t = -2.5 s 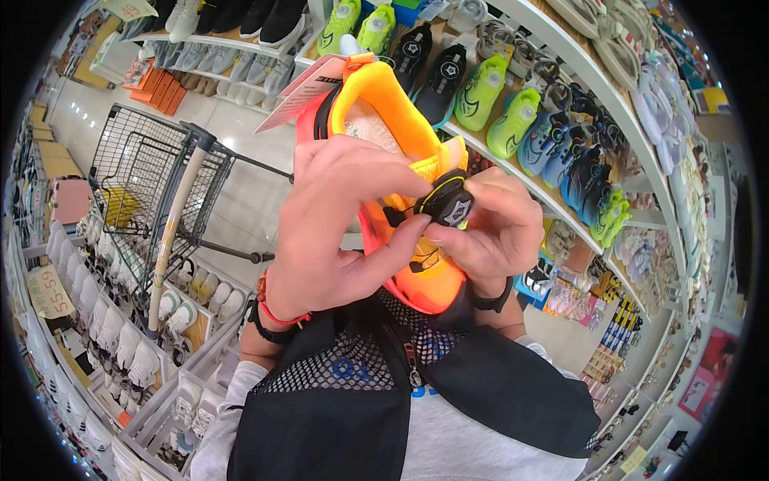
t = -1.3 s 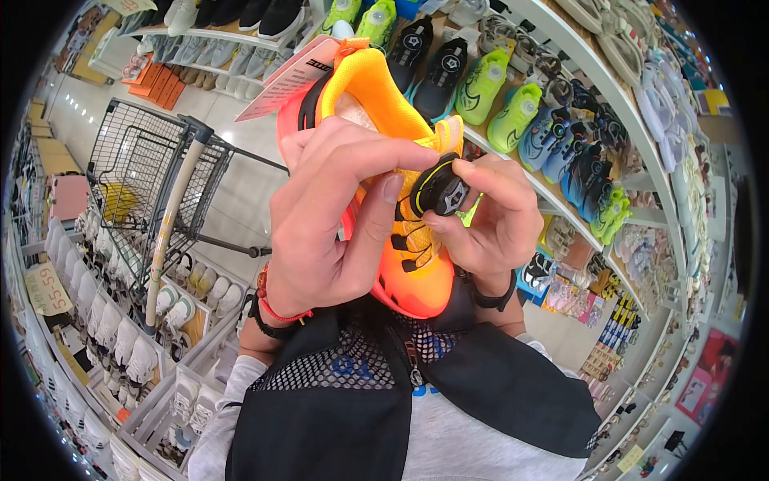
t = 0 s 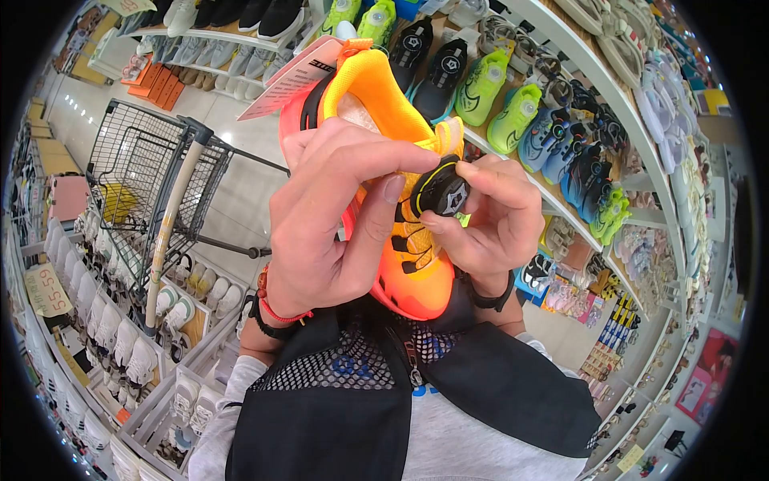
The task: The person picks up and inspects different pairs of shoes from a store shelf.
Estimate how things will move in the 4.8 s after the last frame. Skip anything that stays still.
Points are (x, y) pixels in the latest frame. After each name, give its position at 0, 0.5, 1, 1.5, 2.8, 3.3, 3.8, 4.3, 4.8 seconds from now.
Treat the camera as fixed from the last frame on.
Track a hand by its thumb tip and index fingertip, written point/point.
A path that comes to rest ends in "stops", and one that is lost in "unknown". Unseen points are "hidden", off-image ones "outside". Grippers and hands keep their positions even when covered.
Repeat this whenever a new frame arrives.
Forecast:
orange and yellow sneaker with tag: (387, 186) (386, 188) (385, 207) (384, 209) (382, 222) (397, 228) (405, 226) (410, 224) (404, 209)
left hand: (383, 179)/(409, 156) (383, 172)/(412, 160) (324, 130)/(339, 106) (315, 133)/(325, 117) (330, 154)/(354, 129) (372, 191)/(379, 172) (366, 193)/(367, 179) (371, 190)/(363, 184) (376, 216)/(359, 215)

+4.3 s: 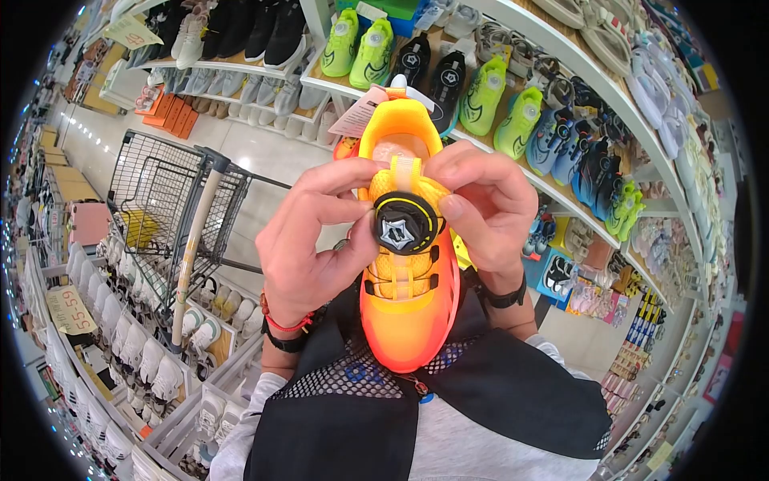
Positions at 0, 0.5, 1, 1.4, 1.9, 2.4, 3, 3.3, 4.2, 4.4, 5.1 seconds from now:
orange and yellow sneaker with tag: (405, 234) (394, 222) (371, 202) (344, 195) (350, 197) (362, 204) (368, 221) (370, 222) (364, 210) (364, 209) (369, 213)
left hand: (370, 207)/(360, 203) (372, 230)/(353, 230) (385, 252)/(360, 245) (382, 248)/(382, 258) (394, 271)/(382, 279) (386, 249)/(381, 245) (394, 239)/(385, 236) (396, 236)/(387, 234) (396, 230)/(400, 228) stops
right hand: (436, 206)/(439, 173) (416, 287)/(429, 232) (413, 297)/(428, 234) (416, 287)/(432, 222) (427, 308)/(439, 260) (411, 288)/(445, 217) (413, 278)/(421, 222) (417, 271)/(421, 219) (425, 264)/(435, 207) stops

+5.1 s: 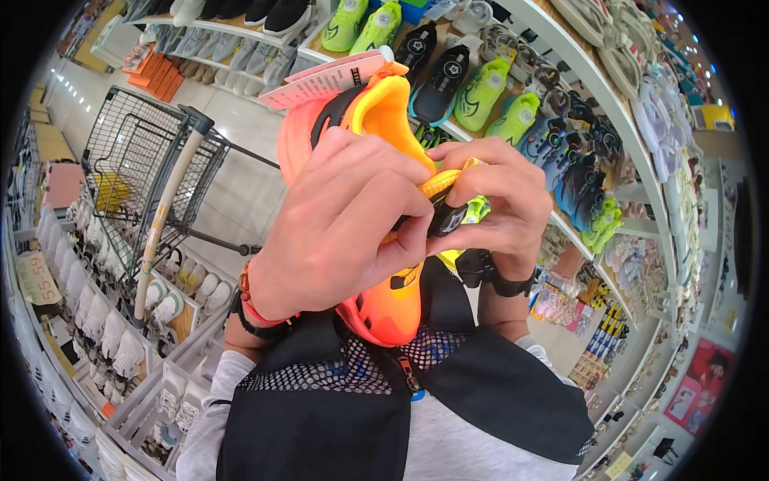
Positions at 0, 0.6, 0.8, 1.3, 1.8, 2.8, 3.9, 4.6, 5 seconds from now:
orange and yellow sneaker with tag: (379, 186) (380, 196) (388, 198) (403, 193) (402, 193) (393, 201) (396, 208) (416, 222) (425, 233)
left hand: (407, 213)/(420, 207) (405, 220)/(404, 211) (395, 214)/(395, 209) (391, 227)/(393, 216) (396, 217)/(400, 206) (398, 215)/(393, 213) (391, 232)/(393, 231) (385, 236)/(382, 221) (409, 261)/(423, 212)
right hand: (427, 247)/(447, 190) (419, 252)/(442, 194) (413, 251)/(454, 194) (410, 263)/(460, 209) (413, 265)/(447, 200) (400, 257)/(448, 202) (406, 269)/(445, 213) (418, 264)/(440, 222) (430, 251)/(448, 219)

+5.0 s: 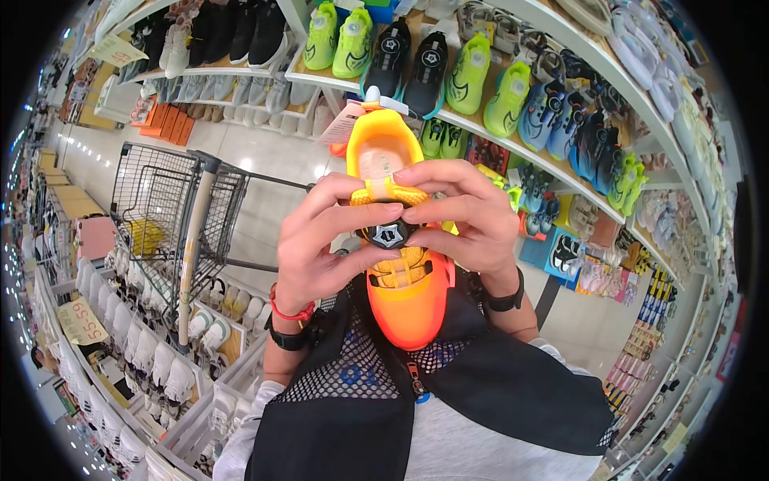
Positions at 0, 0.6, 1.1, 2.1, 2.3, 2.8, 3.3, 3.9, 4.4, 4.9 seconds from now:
orange and yellow sneaker with tag: (394, 228) (427, 237) (458, 250) (412, 239) (402, 215) (398, 168) (382, 167) (376, 177) (386, 170) (386, 183)
left hand: (389, 257)/(385, 208) (429, 267)/(422, 224) (449, 280)/(458, 243) (406, 252)/(402, 215) (379, 254)/(362, 212) (348, 180)/(328, 151) (338, 177)/(317, 144) (328, 194)/(319, 151) (346, 183)/(322, 153) (384, 193)/(363, 155)
right hand: (405, 245)/(407, 211) (430, 262)/(436, 231) (459, 281)/(469, 246) (420, 242)/(434, 162) (439, 175)/(410, 154) (427, 159)/(418, 130) (428, 142)/(405, 125) (426, 140)/(389, 131) (434, 151)/(399, 140) (448, 140)/(378, 135)

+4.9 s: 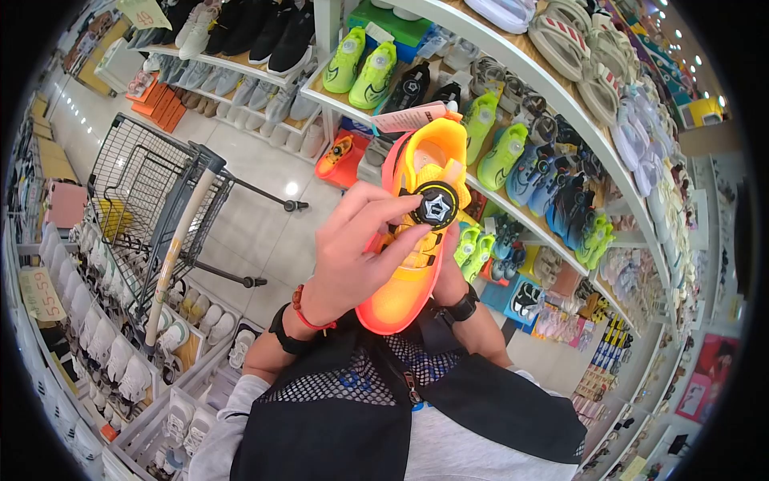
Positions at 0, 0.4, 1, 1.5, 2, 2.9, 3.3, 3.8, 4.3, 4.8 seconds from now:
orange and yellow sneaker with tag: (417, 226) (416, 223) (404, 231) (373, 221) (328, 201) (315, 184) (326, 194) (340, 168) (335, 163) (335, 163)
left hand: (421, 236)/(418, 202) (416, 229)/(397, 207) (391, 239)/(382, 209) (353, 222)/(346, 197) (315, 199)/(313, 187) (327, 215)/(310, 204) (332, 222)/(321, 216) (341, 192)/(332, 186) (324, 175)/(311, 181) (317, 164)/(318, 167)
right hand: (466, 195)/(412, 181) (465, 194)/(416, 173) (440, 193)/(401, 179) (404, 191)/(377, 193) (358, 183)/(347, 185) (346, 185)/(328, 189) (345, 210)/(344, 214) (370, 250)/(369, 254) (371, 265)/(370, 270) (370, 263)/(368, 267)

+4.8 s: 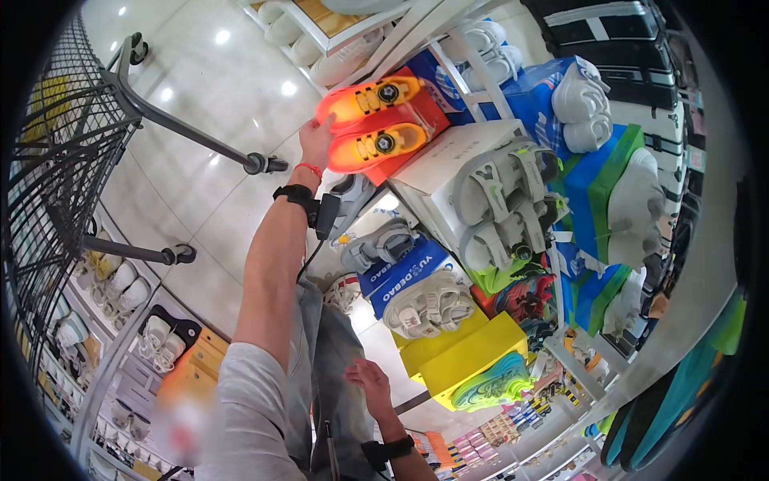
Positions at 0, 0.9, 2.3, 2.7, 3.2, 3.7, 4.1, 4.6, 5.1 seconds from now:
orange and yellow sneaker: (370, 100) (354, 410) hidden hidden hidden hidden hidden hidden hidden
left hand: (334, 115)/(333, 119) (234, 393)/(273, 375) unknown
right hand: (360, 367)/(354, 362) (411, 429)/(445, 372) unknown

